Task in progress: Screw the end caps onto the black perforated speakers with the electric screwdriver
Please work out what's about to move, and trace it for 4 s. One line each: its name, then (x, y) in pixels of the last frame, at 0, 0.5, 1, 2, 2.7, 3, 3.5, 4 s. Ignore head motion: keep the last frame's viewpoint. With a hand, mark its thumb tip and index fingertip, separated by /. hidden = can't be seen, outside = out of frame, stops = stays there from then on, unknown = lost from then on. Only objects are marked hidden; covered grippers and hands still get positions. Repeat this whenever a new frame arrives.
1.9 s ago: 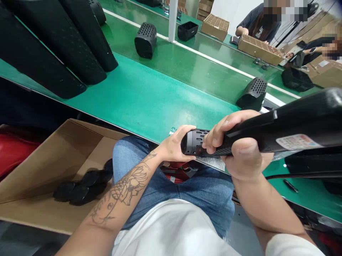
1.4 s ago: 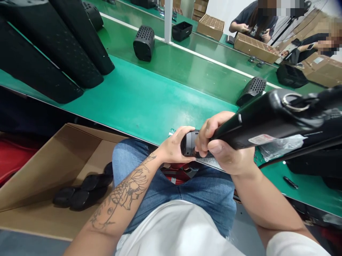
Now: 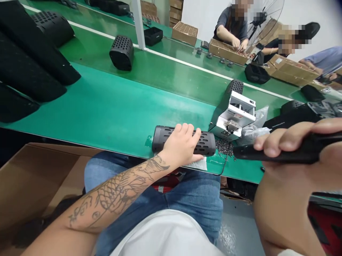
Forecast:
black electric screwdriver: (294, 148) (273, 141) (268, 137) (282, 118) (240, 125) (235, 131) (247, 129) (270, 111)
black perforated speaker: (184, 141) (184, 142) (185, 143) (185, 142) (186, 143) (184, 143) (181, 144) (192, 143)
left hand: (202, 156)/(197, 131) (201, 156)/(197, 131) (202, 156)/(197, 130) (192, 158)/(195, 131) (184, 156)/(188, 130) (185, 153)/(185, 134) (181, 152)/(184, 135) (184, 152)/(189, 133)
right hand: outside/(318, 134) (250, 138)/(251, 136) (235, 142)/(237, 140) (268, 108)/(270, 112) (200, 135)/(206, 130) (191, 144)/(198, 138) (210, 141)/(210, 130) (256, 100)/(259, 107)

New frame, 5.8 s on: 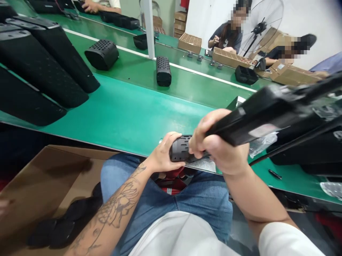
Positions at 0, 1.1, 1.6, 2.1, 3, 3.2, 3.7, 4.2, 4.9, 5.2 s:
black electric screwdriver: (248, 119) hidden hidden (302, 161) (292, 144) (291, 146) (296, 127) (291, 117) (263, 137) (250, 135)
black perforated speaker: hidden (221, 52) (214, 97) stops
black perforated speaker: (164, 71) (164, 71) (165, 68) (188, 138) (193, 150) stops

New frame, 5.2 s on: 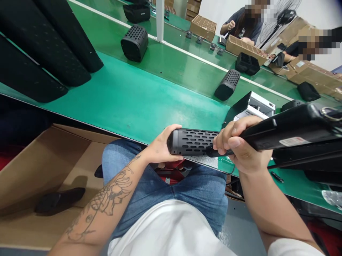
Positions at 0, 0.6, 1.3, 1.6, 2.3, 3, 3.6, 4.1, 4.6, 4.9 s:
black electric screwdriver: (273, 132) (310, 109) (279, 123) (250, 136) (233, 127) (311, 105) outside (318, 143) (305, 139) (304, 140)
black perforated speaker: (198, 142) (200, 143) (200, 142) (196, 142) (195, 143) (199, 146) (195, 135) (196, 138) stops
left hand: (182, 159)/(181, 127) (182, 158)/(181, 128) (183, 159)/(181, 128) (184, 159)/(183, 127) (185, 159)/(183, 128) (193, 190)/(190, 168) (209, 155)/(211, 129) (209, 153)/(209, 127) stops
right hand: (226, 140)/(234, 137) (289, 96)/(290, 104) unknown

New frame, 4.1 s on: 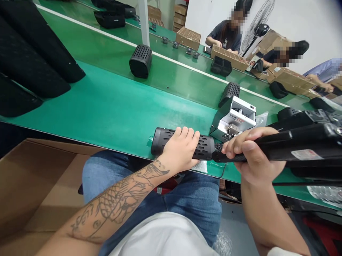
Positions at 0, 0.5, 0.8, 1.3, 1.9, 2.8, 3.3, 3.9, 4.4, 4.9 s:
black electric screwdriver: (283, 145) (273, 141) (271, 143) (278, 117) (267, 140) (240, 135) (236, 137) (277, 117) (246, 140) (198, 128)
left hand: (198, 158)/(196, 132) (198, 158)/(196, 132) (199, 159)/(196, 133) (197, 162)/(198, 132) (184, 161)/(183, 134) (183, 160)/(183, 134) (183, 161)/(183, 135) (187, 160)/(190, 136) (174, 165)/(173, 135) (176, 166)/(175, 136)
right hand: (241, 141)/(250, 140) (229, 144)/(238, 144) (231, 147)/(237, 144) (256, 106)/(260, 113) (237, 139)/(240, 133) (190, 149)/(202, 141) (190, 154)/(200, 145) (258, 106)/(261, 114) (235, 135)/(235, 123) (158, 140)/(173, 138)

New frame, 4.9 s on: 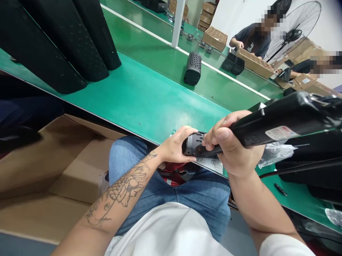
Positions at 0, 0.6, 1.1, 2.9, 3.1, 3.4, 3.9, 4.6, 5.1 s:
black electric screwdriver: (262, 126) (245, 122) (243, 129) hidden hidden outside (322, 152) (336, 151) (322, 130)
black perforated speaker: (206, 146) (205, 147) (206, 146) (248, 92) stops
black perforated speaker: (193, 69) (193, 69) (193, 69) (212, 86) (221, 128) (224, 145) (221, 146) (221, 144) (222, 143)
left hand: (195, 161)/(198, 133) (196, 161)/(198, 133) (193, 160)/(198, 131) (191, 105)/(182, 86) (182, 143)/(184, 118) (182, 155)/(191, 131) (183, 156)/(191, 131) (183, 156)/(191, 131) (187, 158)/(195, 131)
right hand: (214, 131)/(223, 132) (192, 143)/(204, 138) (197, 152)/(209, 141) unknown

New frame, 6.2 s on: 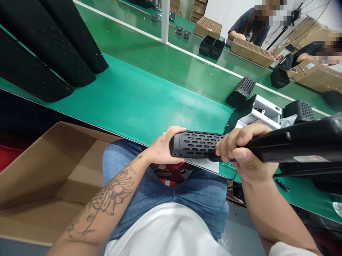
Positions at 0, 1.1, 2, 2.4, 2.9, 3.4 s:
black electric screwdriver: (281, 145) (313, 145) (235, 134) (226, 137) (318, 119) (333, 159)
black perforated speaker: (200, 145) (205, 145) (198, 146) (198, 145) (206, 151) (201, 139)
left hand: (182, 160)/(186, 130) (183, 159)/(186, 129) (187, 161)/(188, 132) (186, 160)/(187, 131) (200, 205)/(212, 192) (209, 159)/(216, 135)
right hand: (230, 152)/(241, 147) (316, 122)/(326, 128) (181, 150)/(196, 141) (174, 160)/(191, 148) (302, 104)/(304, 114) outside

